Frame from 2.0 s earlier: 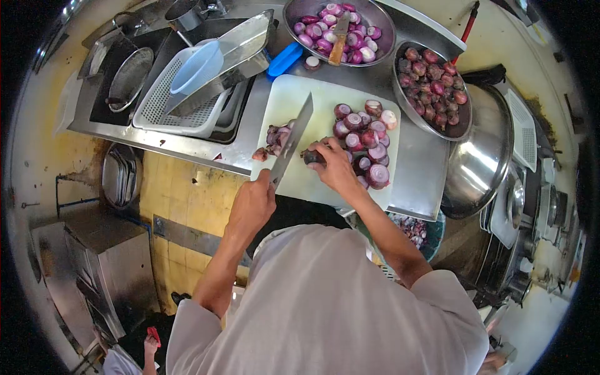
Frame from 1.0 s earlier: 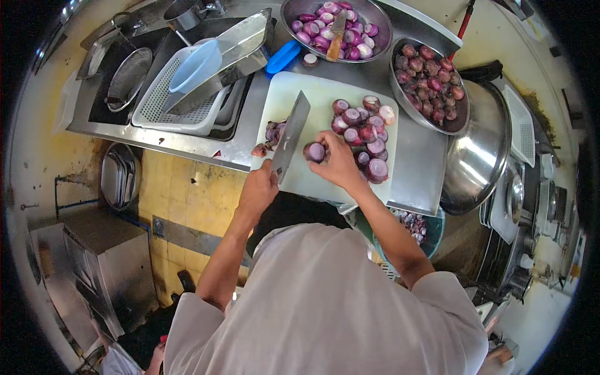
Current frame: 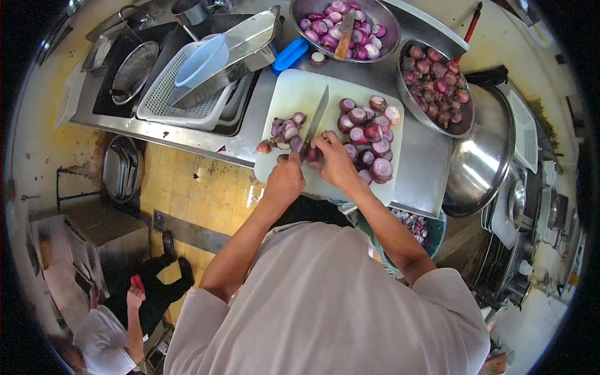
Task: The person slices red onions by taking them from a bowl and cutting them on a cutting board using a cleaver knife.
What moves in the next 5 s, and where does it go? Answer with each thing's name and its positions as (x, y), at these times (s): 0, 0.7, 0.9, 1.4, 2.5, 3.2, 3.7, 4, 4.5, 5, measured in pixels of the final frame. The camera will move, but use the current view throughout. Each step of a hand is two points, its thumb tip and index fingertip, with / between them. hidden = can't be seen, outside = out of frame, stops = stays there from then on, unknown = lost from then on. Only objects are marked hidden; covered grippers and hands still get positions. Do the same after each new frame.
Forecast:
cleaver knife: (315, 122) (311, 125) (310, 125) (310, 126) (310, 151) (303, 130) (303, 132) (310, 141) (320, 130) (313, 128)
red onion: (315, 153) (391, 104) (392, 109) stops
red onion: hidden hidden hidden hidden (323, 149) (320, 150) (318, 155) (317, 153) (318, 155) (427, 105)
left hand: (296, 170)/(294, 163) (294, 165)/(291, 161) (295, 164)/(291, 160) (293, 167)/(289, 163) (280, 197)/(276, 194) (285, 168)/(281, 166) (281, 172)/(277, 170) (279, 185)/(275, 181) (295, 174)/(295, 166) (294, 168)/(290, 161)
right hand: (316, 162)/(316, 145) (387, 113)/(397, 101) (394, 116)/(398, 106) (414, 103)/(412, 93) (325, 160)/(325, 142) (319, 160)/(323, 142) (319, 165)/(318, 148) (319, 164)/(319, 145) (319, 165)/(319, 150) (415, 104)/(431, 100)

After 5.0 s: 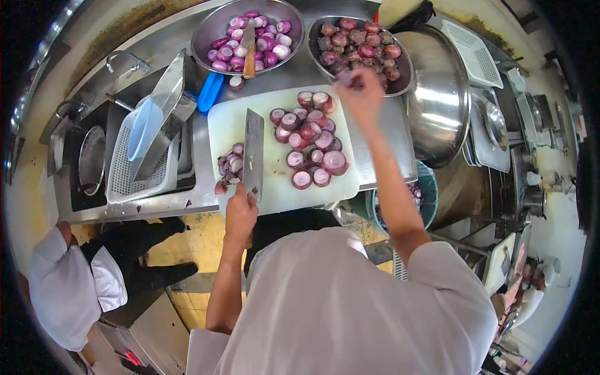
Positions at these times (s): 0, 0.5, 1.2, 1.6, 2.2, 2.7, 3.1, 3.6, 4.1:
cleaver knife: (253, 153) (253, 152) (250, 153) (249, 154) (256, 164) (238, 153) (249, 172) (257, 142) (238, 151)
red onion: (349, 80) (322, 84) (288, 90) (285, 94) stops
red onion: hidden hidden hidden hidden (349, 61) (269, 164) (267, 167) (270, 170) (262, 168)
left hand: (251, 197)/(246, 192) (251, 196)/(247, 195) (250, 194)/(247, 192) (248, 195)/(245, 192) (253, 207)/(249, 208) (234, 200)/(231, 194) (238, 225)/(234, 222) (251, 189)/(247, 183) (233, 200)/(230, 198)
right hand: (335, 85)/(350, 73) (378, 72)/(380, 65) (290, 92)/(288, 81) (306, 58)/(307, 55) (342, 66)/(345, 59) (268, 178)/(263, 158) (271, 172)/(266, 157) (277, 176)/(269, 160) (267, 177)/(261, 160)

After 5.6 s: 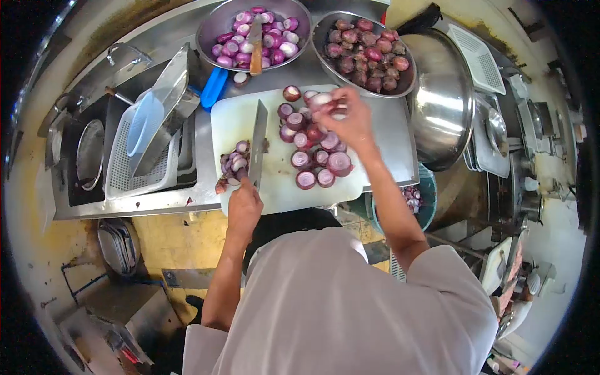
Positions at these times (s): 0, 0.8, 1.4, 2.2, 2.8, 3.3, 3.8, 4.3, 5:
cleaver knife: (258, 142) (256, 143) (255, 144) (252, 173) (256, 151) (248, 167) (258, 166) (259, 153) (257, 153)
red onion: (321, 102) (298, 102) stops
red onion: hidden hidden (356, 58) (273, 170) (276, 173) (273, 173) (274, 174) (301, 129) (314, 109)
left hand: (253, 191)/(250, 188) (252, 190)/(248, 187) (251, 191)/(248, 187) (242, 225)/(237, 223) (249, 197)/(246, 192) (239, 217)/(234, 216) (255, 217)/(252, 211) (257, 198)/(253, 194) (255, 198)/(251, 195)
right hand: (315, 114)/(333, 101) (347, 54)/(350, 52) (352, 57)/(348, 47) (273, 175)/(266, 159) (281, 178)/(276, 164) (272, 182)/(267, 167) (273, 183)/(268, 167) (298, 142)/(307, 125) (372, 81)/(378, 77)

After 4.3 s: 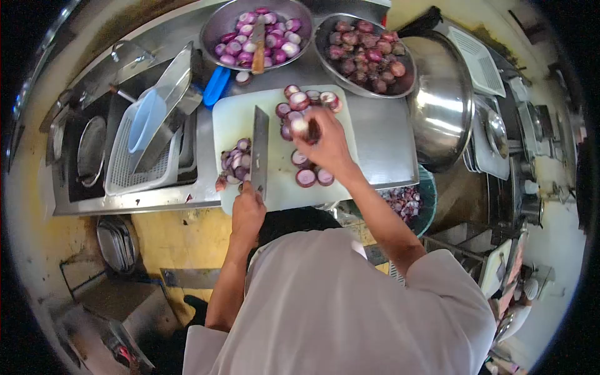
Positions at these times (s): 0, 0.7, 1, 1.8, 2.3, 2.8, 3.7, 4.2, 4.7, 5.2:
cleaver knife: (260, 150) (258, 150) (245, 151) (251, 172) (250, 155) (247, 169) (258, 150) (258, 150) (257, 151) (249, 146)
red onion: (302, 128) (314, 108) stops
red onion: hidden (379, 83) (339, 89) (268, 169) (269, 168) (268, 170) (309, 162) (318, 163) stops
red onion: hidden hidden hidden hidden hidden hidden hidden hidden (358, 67) (271, 164)
left hand: (257, 195)/(253, 191) (255, 195)/(251, 192) (243, 194)/(239, 191) (245, 226)/(240, 224) (244, 201)/(240, 197) (237, 220)/(234, 218) (254, 195)/(249, 192) (255, 194)/(251, 193) (252, 196)/(248, 194) (244, 194)/(241, 192)
right hand: (299, 139)/(308, 122) (372, 81)/(378, 78) (333, 88)/(325, 75) (272, 175)/(262, 160) (267, 178)/(267, 159) (272, 182)/(265, 163) (306, 172)/(312, 155) (373, 79)/(378, 76) (353, 71)/(354, 64) (274, 175)/(269, 155)

